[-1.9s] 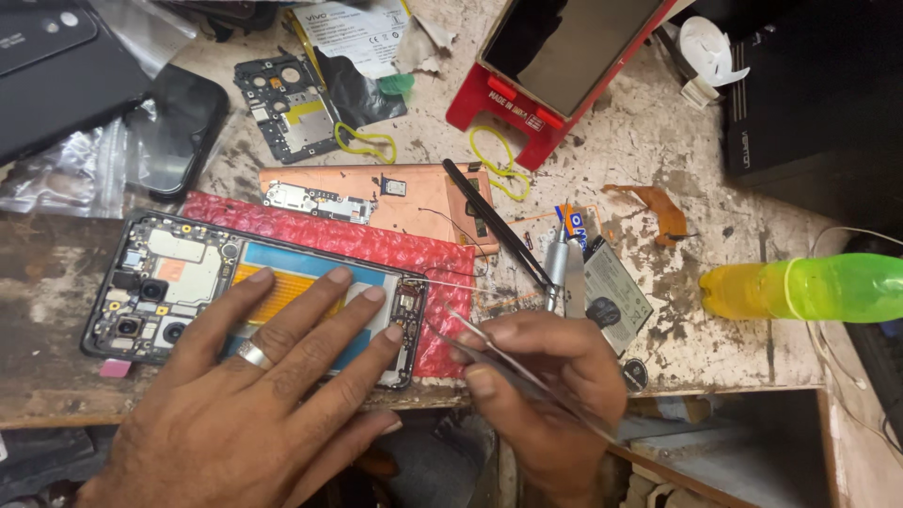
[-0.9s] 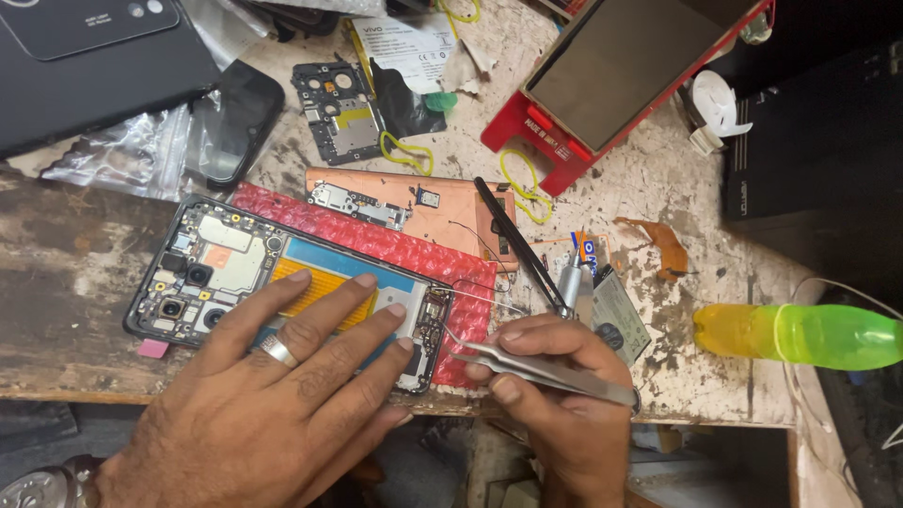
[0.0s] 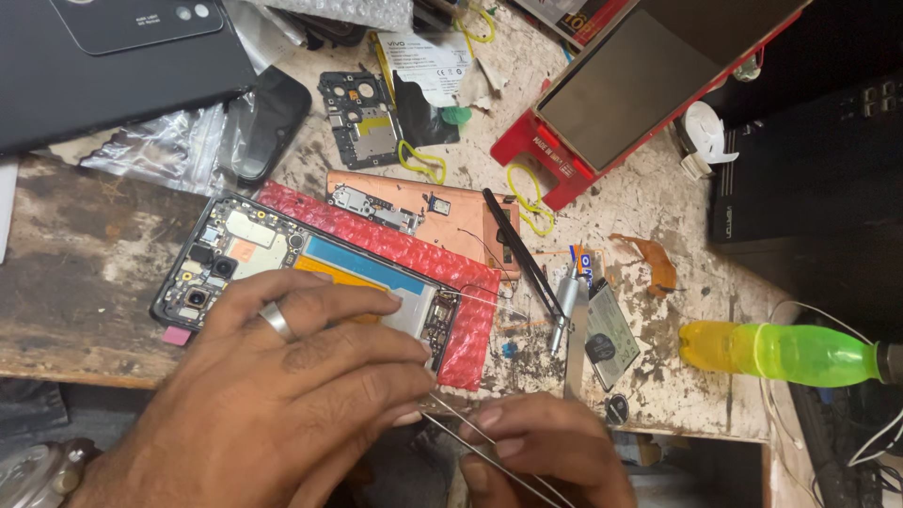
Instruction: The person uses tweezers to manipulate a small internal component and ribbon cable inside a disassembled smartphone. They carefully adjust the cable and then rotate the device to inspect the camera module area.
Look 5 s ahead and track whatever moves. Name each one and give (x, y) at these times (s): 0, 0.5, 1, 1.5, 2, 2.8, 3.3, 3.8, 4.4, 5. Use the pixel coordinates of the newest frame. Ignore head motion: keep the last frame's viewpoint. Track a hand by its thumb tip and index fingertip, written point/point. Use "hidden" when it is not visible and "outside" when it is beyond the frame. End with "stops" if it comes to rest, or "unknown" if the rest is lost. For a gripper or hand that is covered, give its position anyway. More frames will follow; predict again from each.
silver curved tweezers: (501, 457) (518, 454) (503, 421) (503, 434) (531, 428) (538, 415) (540, 416) (542, 404) (530, 415) (527, 424)
left hand: (394, 429)/(413, 384) (401, 406)/(418, 338) (395, 384)/(397, 283) (387, 382)/(413, 299) (397, 422)/(425, 339) (390, 402)/(418, 346) (391, 406)/(416, 350) (394, 417)/(417, 353) (381, 421)/(415, 350) (375, 459)/(409, 360)
right hand: (462, 445)/(507, 441) (456, 413)/(484, 393) (455, 369)/(475, 368) (459, 404)/(489, 397) (467, 376)/(488, 372) (460, 368)/(478, 368) (462, 373)/(478, 375) (465, 371)/(502, 369) (470, 380)/(498, 362) (468, 376)/(483, 365)

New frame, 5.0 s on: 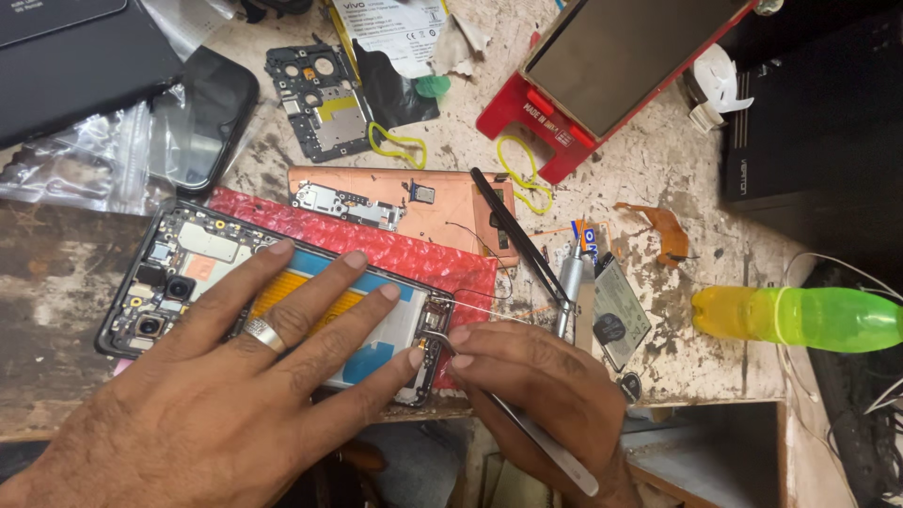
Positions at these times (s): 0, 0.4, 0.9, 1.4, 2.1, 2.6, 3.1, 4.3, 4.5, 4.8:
silver curved tweezers: (519, 419) (524, 419) (529, 413) (528, 407) (530, 404) (521, 433) (522, 437) (511, 444) stops
left hand: (354, 472)/(387, 360) (347, 441)/(392, 360) (351, 453)/(388, 358) (352, 446)/(388, 361) (349, 449)/(389, 359) (344, 445)/(389, 357) stops
right hand: (454, 370)/(467, 360) (457, 378)/(465, 364) (462, 373)/(468, 361) (455, 371)/(467, 355) (458, 364)/(467, 355) (453, 380)/(463, 369) (456, 380)/(462, 369) (450, 381)/(450, 372) stops

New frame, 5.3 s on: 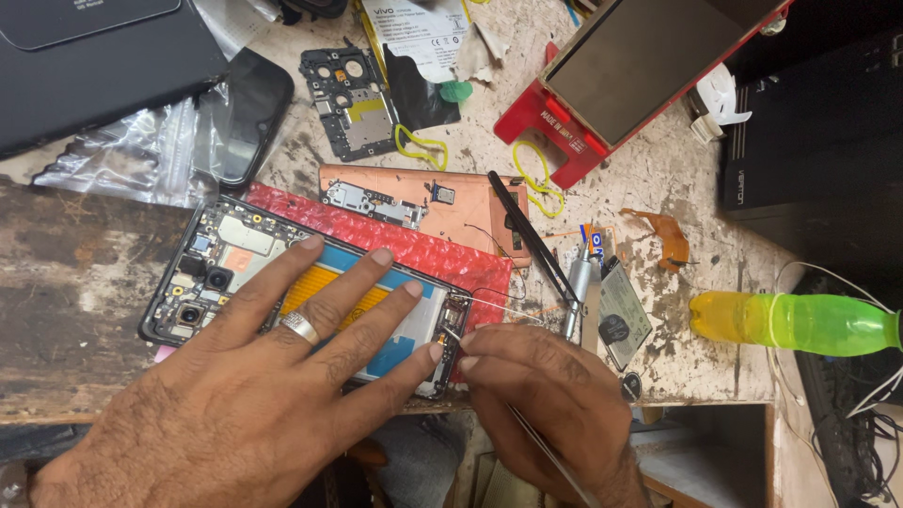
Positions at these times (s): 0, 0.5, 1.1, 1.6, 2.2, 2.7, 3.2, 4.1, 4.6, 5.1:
disassembled smartphone: (306, 298) (306, 298) (306, 298) (306, 298) (306, 298) (306, 298) (335, 325) (335, 481) outside outside
silver curved tweezers: (531, 430) (558, 407) (547, 396) (573, 379) (594, 381) (576, 343) (576, 331) (564, 340) stops
left hand: (365, 425)/(409, 355) (369, 427)/(411, 349) (383, 442)/(416, 353) (398, 449)/(421, 354) (399, 412)/(424, 292) (390, 397)/(404, 271) (477, 353)/(458, 298) (325, 503)/(337, 415) outside/(316, 439) outside/(312, 436)
right hand: (470, 371)/(470, 364) (484, 358)/(508, 345) (508, 370)/(534, 334) (562, 385)/(547, 349) (569, 375)/(599, 357) (568, 389)/(581, 360) (537, 406)/(579, 346) (464, 467)/(462, 404) (392, 492)/(396, 437) outside/(371, 456)

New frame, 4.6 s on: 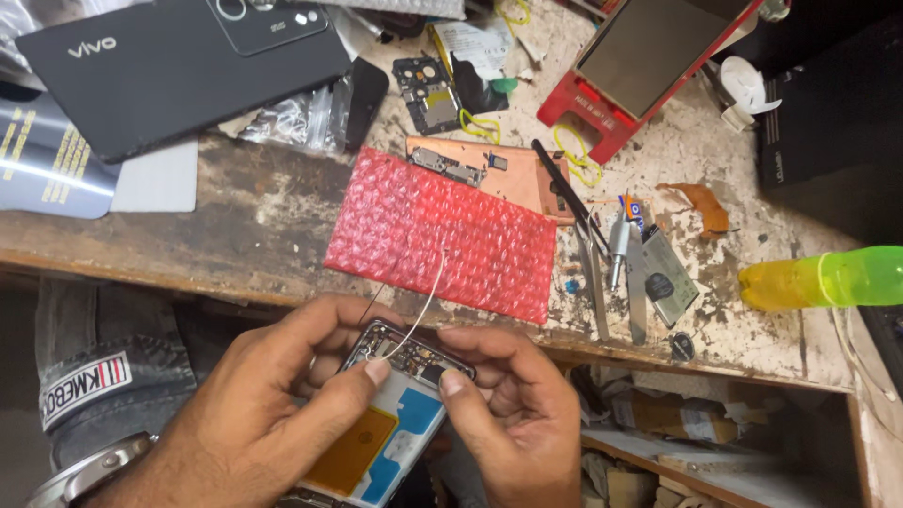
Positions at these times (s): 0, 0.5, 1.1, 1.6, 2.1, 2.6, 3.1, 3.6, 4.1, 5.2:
disassembled smartphone: (364, 435) (355, 445) (359, 441) (361, 439) (370, 439) (360, 441) (348, 439) stops
left hand: (376, 378)/(392, 331) (373, 384)/(389, 328) (368, 382)/(382, 335) (365, 379)/(383, 328) (370, 410)/(379, 324) (359, 398)/(378, 317) (341, 376)/(353, 326) (328, 358)/(342, 340) (323, 351)/(339, 340) (336, 357)/(340, 338)
right hand: (451, 381)/(452, 337) (437, 391)/(433, 350) (411, 383)/(422, 350) (413, 379)/(422, 347) (406, 377)/(409, 360) (417, 371)/(408, 350) (421, 368)/(408, 337) (417, 371)/(406, 343) (398, 364)/(396, 330) (381, 362)/(399, 349)

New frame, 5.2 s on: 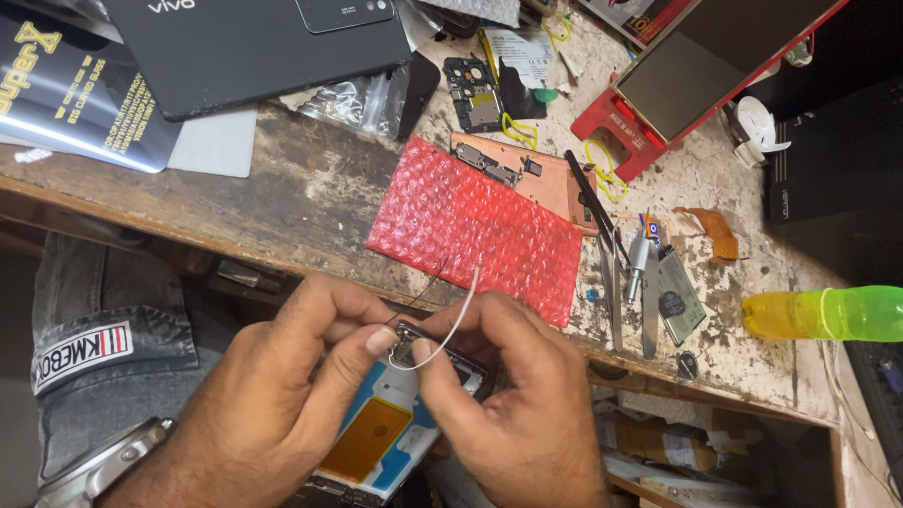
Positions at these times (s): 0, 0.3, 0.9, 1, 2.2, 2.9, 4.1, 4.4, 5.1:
disassembled smartphone: (372, 430) (372, 430) (358, 432) (354, 436) (368, 430) (370, 420) (369, 436) (370, 434) (375, 444)
left hand: (375, 339)/(376, 322) (376, 341)/(387, 305) (384, 373)/(377, 350) (375, 371)/(365, 350) (379, 388)/(374, 356) (358, 395)/(357, 335) (371, 409)/(363, 383) (384, 409)/(367, 387) (378, 390)/(375, 343)
right hand: (424, 347)/(441, 337) (426, 347)/(443, 336) (430, 342)/(441, 338) (431, 341)/(440, 334) (405, 346)/(416, 311) (401, 340)/(419, 301) (404, 354)/(416, 316) (400, 359)/(416, 313) (406, 358)/(425, 316)

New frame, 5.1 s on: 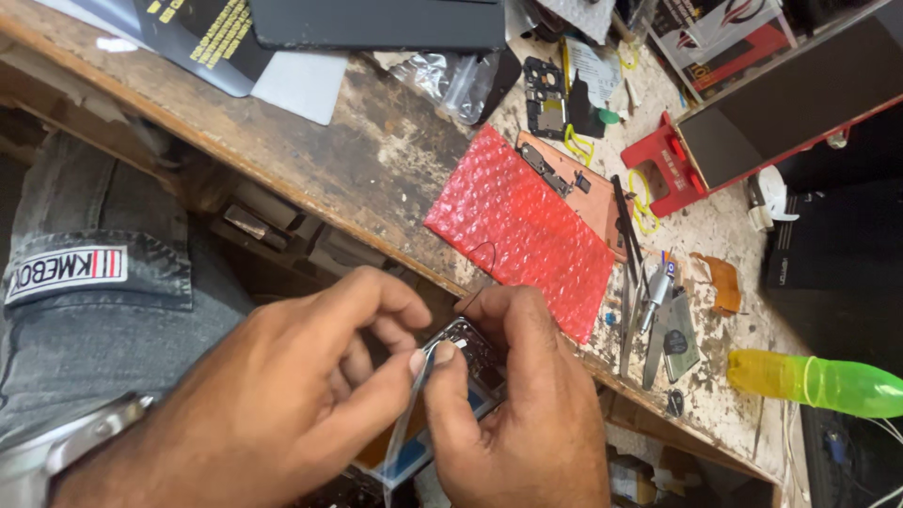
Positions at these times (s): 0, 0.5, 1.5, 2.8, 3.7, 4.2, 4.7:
disassembled smartphone: (398, 430) (382, 432) (368, 438) (449, 352) (529, 253) (549, 252) (564, 194)
left hand: (410, 376)/(410, 326) (415, 364)/(418, 342) (387, 349)/(418, 324) (403, 299)/(417, 227) (440, 226)/(432, 153) (419, 230)/(452, 178) (477, 170)/(438, 171)
right hand: (446, 350)/(475, 313) (436, 348)/(466, 311) (424, 331)/(451, 295) (472, 398)/(523, 370) (594, 341)/(618, 301) (654, 314)/(669, 272) (704, 256)/(778, 228)

